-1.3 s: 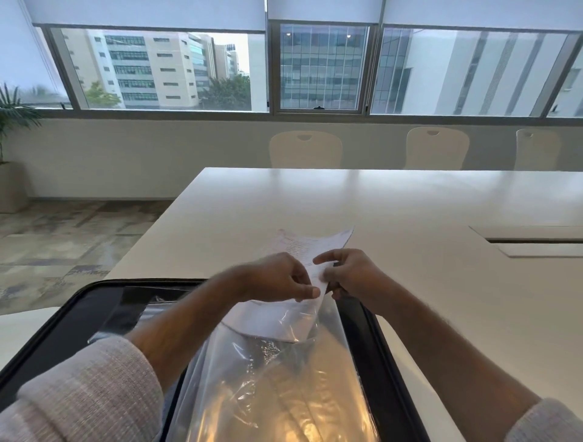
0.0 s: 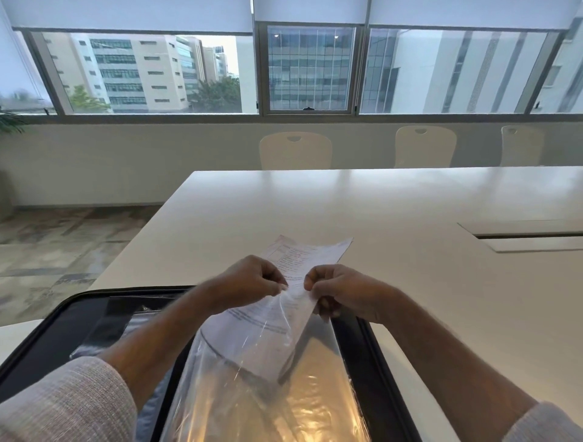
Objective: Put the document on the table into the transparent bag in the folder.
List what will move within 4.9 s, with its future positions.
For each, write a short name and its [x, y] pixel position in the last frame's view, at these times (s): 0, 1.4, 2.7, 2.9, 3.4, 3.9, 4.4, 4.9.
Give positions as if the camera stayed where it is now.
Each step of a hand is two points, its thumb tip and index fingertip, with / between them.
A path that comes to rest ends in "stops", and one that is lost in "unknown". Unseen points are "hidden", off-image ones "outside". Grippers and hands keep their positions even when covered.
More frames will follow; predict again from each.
white printed document: [278, 305] [276, 294] [288, 284] [286, 297] [286, 320] [290, 331] [290, 343] [289, 357]
transparent plastic sleeve: [271, 378] [274, 371] [279, 363] [287, 356] [287, 356] [290, 358] stops
left hand: [284, 287]/[285, 291] [242, 289]/[233, 294] [299, 294]/[292, 300] [324, 273]/[324, 280] [320, 265]/[317, 273] [320, 262]/[320, 267] [322, 265]/[323, 275] [321, 260]/[321, 269]
right hand: [311, 296]/[308, 290] [324, 265]/[319, 268] [324, 257]/[317, 261] [319, 254]/[313, 260] [321, 261]/[323, 276] [331, 266]/[329, 278] [325, 262]/[325, 274] [328, 269]/[324, 272]

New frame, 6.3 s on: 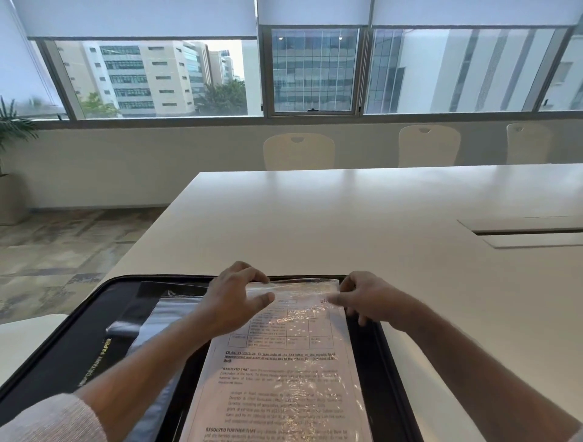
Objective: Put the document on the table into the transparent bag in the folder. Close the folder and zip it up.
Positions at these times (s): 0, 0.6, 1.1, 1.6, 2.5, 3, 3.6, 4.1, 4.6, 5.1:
white printed document: [281, 366] [279, 391] [290, 382] [298, 366] [289, 377] [289, 377] [289, 377] [289, 377] hidden hidden
transparent plastic sleeve: [281, 366] [279, 394] [290, 389] [299, 372] [289, 383] [289, 383] [289, 383] [289, 383] [289, 383] hidden
black zippered portfolio folder: [196, 372] [196, 372] [204, 383] [210, 370] [214, 372] [228, 357] [228, 371] [277, 374] [327, 349] [319, 350]
left hand: [275, 294]/[269, 281] [231, 407]/[227, 342] [249, 381]/[236, 328] [260, 377]/[242, 327] outside/[120, 395] outside outside outside/[202, 368] outside/[305, 365] outside/[317, 375]
right hand: [326, 296]/[341, 298] [332, 381]/[335, 345] [348, 385]/[341, 325] [350, 359]/[350, 327] [336, 440]/[353, 368] outside/[331, 383] outside/[327, 389] outside/[336, 390] [456, 379]/[403, 378] [407, 412]/[414, 394]

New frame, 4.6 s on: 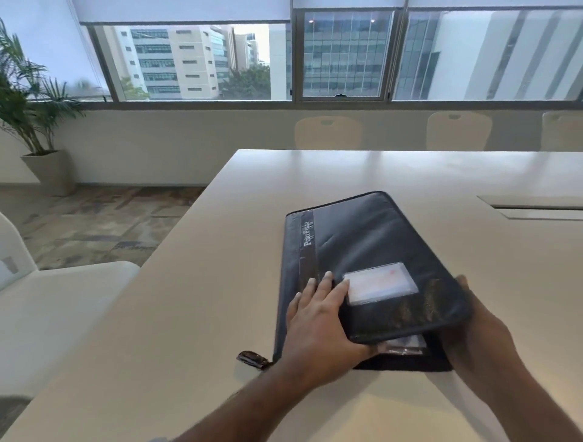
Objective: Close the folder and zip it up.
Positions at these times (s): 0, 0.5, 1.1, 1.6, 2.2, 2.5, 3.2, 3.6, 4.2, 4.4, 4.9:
black zippered portfolio folder: [357, 273] [355, 277] [348, 281] [350, 282] [351, 285] [348, 285] [349, 286] [353, 289] [358, 281] stops
left hand: [388, 342]/[346, 268] [378, 362]/[352, 280] [284, 332]/[283, 314] [263, 367]/[272, 358] [258, 369]/[280, 369] [257, 368]/[279, 367] [251, 362]/[271, 366] [253, 362]/[269, 363] [356, 361]/[353, 322] [356, 349]/[348, 320] [341, 347]/[346, 320]
right hand: [455, 275]/[416, 278] [417, 308]/[423, 296] [402, 308]/[407, 294] [337, 322]/[348, 339] [271, 371]/[281, 382] [276, 368]/[291, 391] [341, 358]/[352, 384] [379, 360]/[395, 389] [382, 362]/[400, 387] [410, 359]/[438, 388] [463, 339]/[470, 356]

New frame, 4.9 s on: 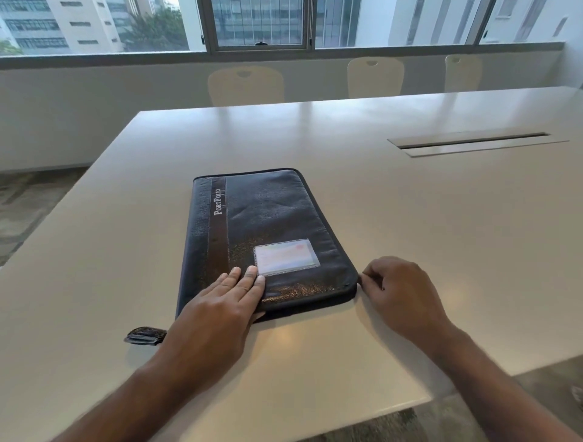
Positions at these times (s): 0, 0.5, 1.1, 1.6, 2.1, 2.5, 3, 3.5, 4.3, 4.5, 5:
left hand: [248, 308]/[254, 280] [299, 303]/[309, 279] [333, 277]/[324, 282] [328, 286]/[318, 294] [326, 283]/[319, 294] [333, 277]/[322, 276] [348, 238]/[339, 240] [340, 227]/[337, 234] [341, 229]/[338, 233] [341, 230]/[337, 234] [340, 234]/[338, 236]
right hand: [362, 275]/[368, 289] [360, 273]/[361, 282] [350, 249]/[353, 255] [349, 251]/[350, 257] [349, 252]/[351, 260] [350, 257]/[351, 263] [349, 257]/[352, 264] [350, 254]/[354, 262] [339, 229]/[339, 235] [336, 222]/[334, 228] [320, 209]/[323, 214]

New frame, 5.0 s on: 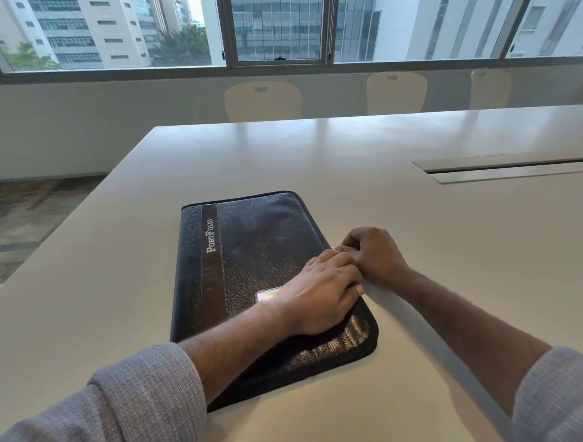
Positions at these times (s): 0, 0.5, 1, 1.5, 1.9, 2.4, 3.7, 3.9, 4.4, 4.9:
black zippered portfolio folder: [261, 284] [263, 288] [261, 293] [268, 303] [267, 304] [268, 304] [270, 301] [274, 299] [268, 306] [268, 304]
left hand: [363, 285]/[360, 285] [259, 209]/[226, 203] [267, 214]/[236, 205] [271, 222]/[239, 208] [271, 221]/[240, 208] [270, 223]/[241, 208] [264, 210]/[240, 211] [260, 209]/[237, 210] [267, 215]/[255, 214] [268, 216]/[250, 219]
right hand: [338, 248]/[341, 254] [338, 253]/[343, 259] [334, 247]/[339, 253] [328, 235]/[328, 238] [332, 236]/[338, 242] [320, 215]/[326, 220] [309, 202]/[311, 205] [303, 198]/[303, 201] [308, 203]/[308, 206] [280, 205]/[276, 202]

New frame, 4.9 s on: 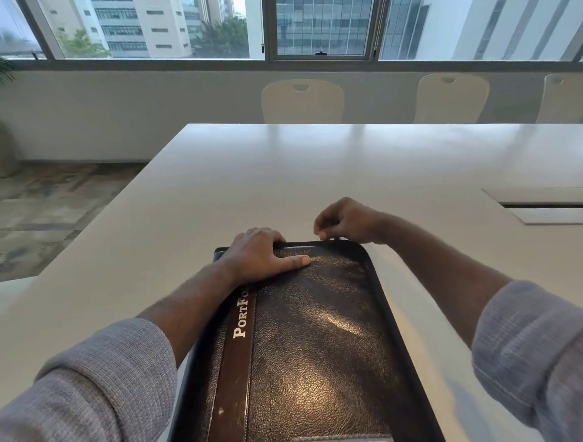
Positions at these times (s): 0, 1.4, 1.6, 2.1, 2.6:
left hand: [310, 257]/[285, 252] [314, 247]/[290, 248] [309, 243]/[292, 241] [271, 239]/[264, 242] [238, 240]/[231, 244]
right hand: [323, 238]/[319, 235] [294, 270]/[327, 235] [293, 271]/[326, 235] stops

